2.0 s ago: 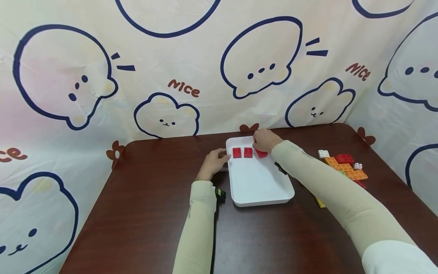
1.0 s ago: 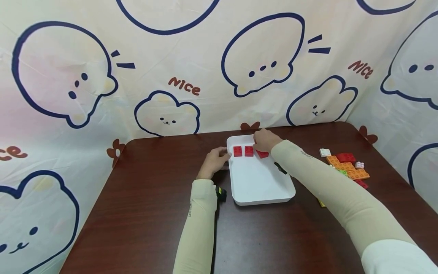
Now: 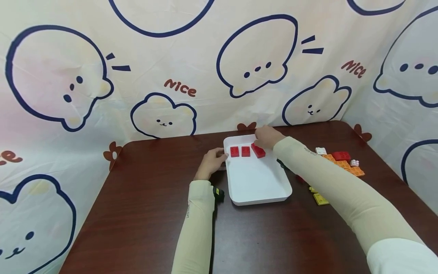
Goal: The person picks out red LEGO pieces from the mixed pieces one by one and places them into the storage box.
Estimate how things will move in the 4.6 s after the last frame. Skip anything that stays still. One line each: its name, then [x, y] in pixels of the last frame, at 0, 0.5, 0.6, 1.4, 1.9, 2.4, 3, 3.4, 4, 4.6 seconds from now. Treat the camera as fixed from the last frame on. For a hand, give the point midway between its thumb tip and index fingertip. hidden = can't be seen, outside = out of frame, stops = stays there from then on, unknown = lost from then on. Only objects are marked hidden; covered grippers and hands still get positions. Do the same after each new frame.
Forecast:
red curved LEGO brick: hidden [305, 176] [305, 176] [305, 176] [305, 176] [305, 176] [305, 175] [305, 175] [304, 172] [301, 165]
right hand: [252, 144] [263, 139] [266, 139] [279, 145] [286, 159] [292, 172] [295, 179] [295, 179] [294, 174] [291, 169]

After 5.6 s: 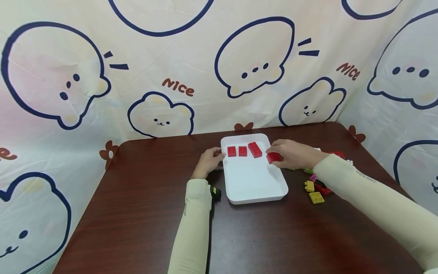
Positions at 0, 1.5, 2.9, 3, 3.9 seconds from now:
red curved LEGO brick: [274, 158] [238, 157] [232, 162] stops
right hand: [266, 160] [229, 161] [223, 166] [224, 166] [227, 162]

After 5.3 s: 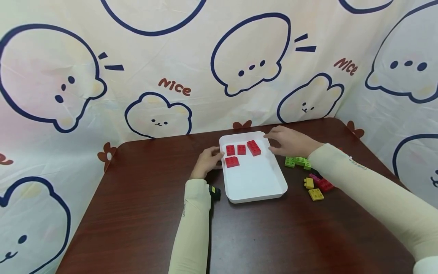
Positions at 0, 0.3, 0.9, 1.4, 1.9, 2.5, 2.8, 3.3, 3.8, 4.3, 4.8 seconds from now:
red curved LEGO brick: [335, 152] [335, 152] [335, 152] [335, 152] [335, 152] [334, 150] [334, 150] [334, 149] [334, 146] [323, 142] [311, 141]
right hand: [263, 145] [277, 139] [297, 134] [316, 138] [323, 149] [325, 153] [325, 153] [325, 152] [325, 148] [312, 144] [301, 144]

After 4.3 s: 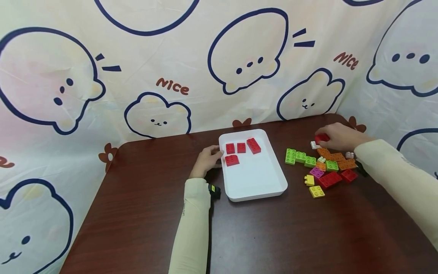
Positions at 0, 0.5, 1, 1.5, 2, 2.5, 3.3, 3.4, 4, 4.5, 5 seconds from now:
red curved LEGO brick: [322, 139] [310, 138] [301, 139] [290, 142] [279, 145] [266, 147] [249, 154] [248, 155] [247, 158] stops
right hand: [313, 141] [301, 141] [293, 143] [282, 146] [270, 147] [257, 151] [242, 158] [241, 159] stops

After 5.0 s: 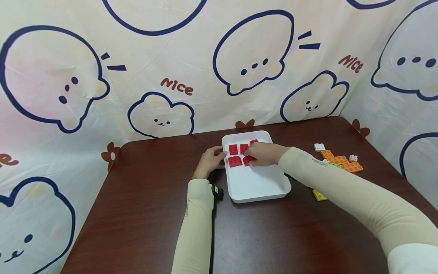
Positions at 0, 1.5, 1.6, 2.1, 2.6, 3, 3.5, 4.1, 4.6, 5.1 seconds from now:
right hand: [242, 162] [275, 149] [277, 149] [290, 151] [302, 155] [310, 156] [318, 165] [329, 177] [329, 182] [329, 184]

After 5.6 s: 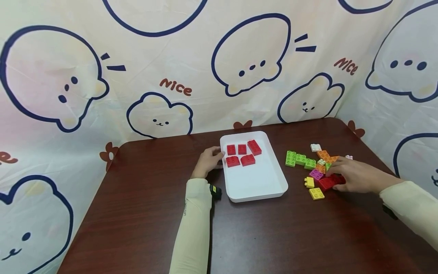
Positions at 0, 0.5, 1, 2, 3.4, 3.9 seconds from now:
long red LEGO brick: [328, 182] [328, 181] [324, 178] [313, 171] [275, 163] [261, 164]
right hand: [325, 185] [326, 182] [322, 180] [308, 173] [270, 167] [257, 167]

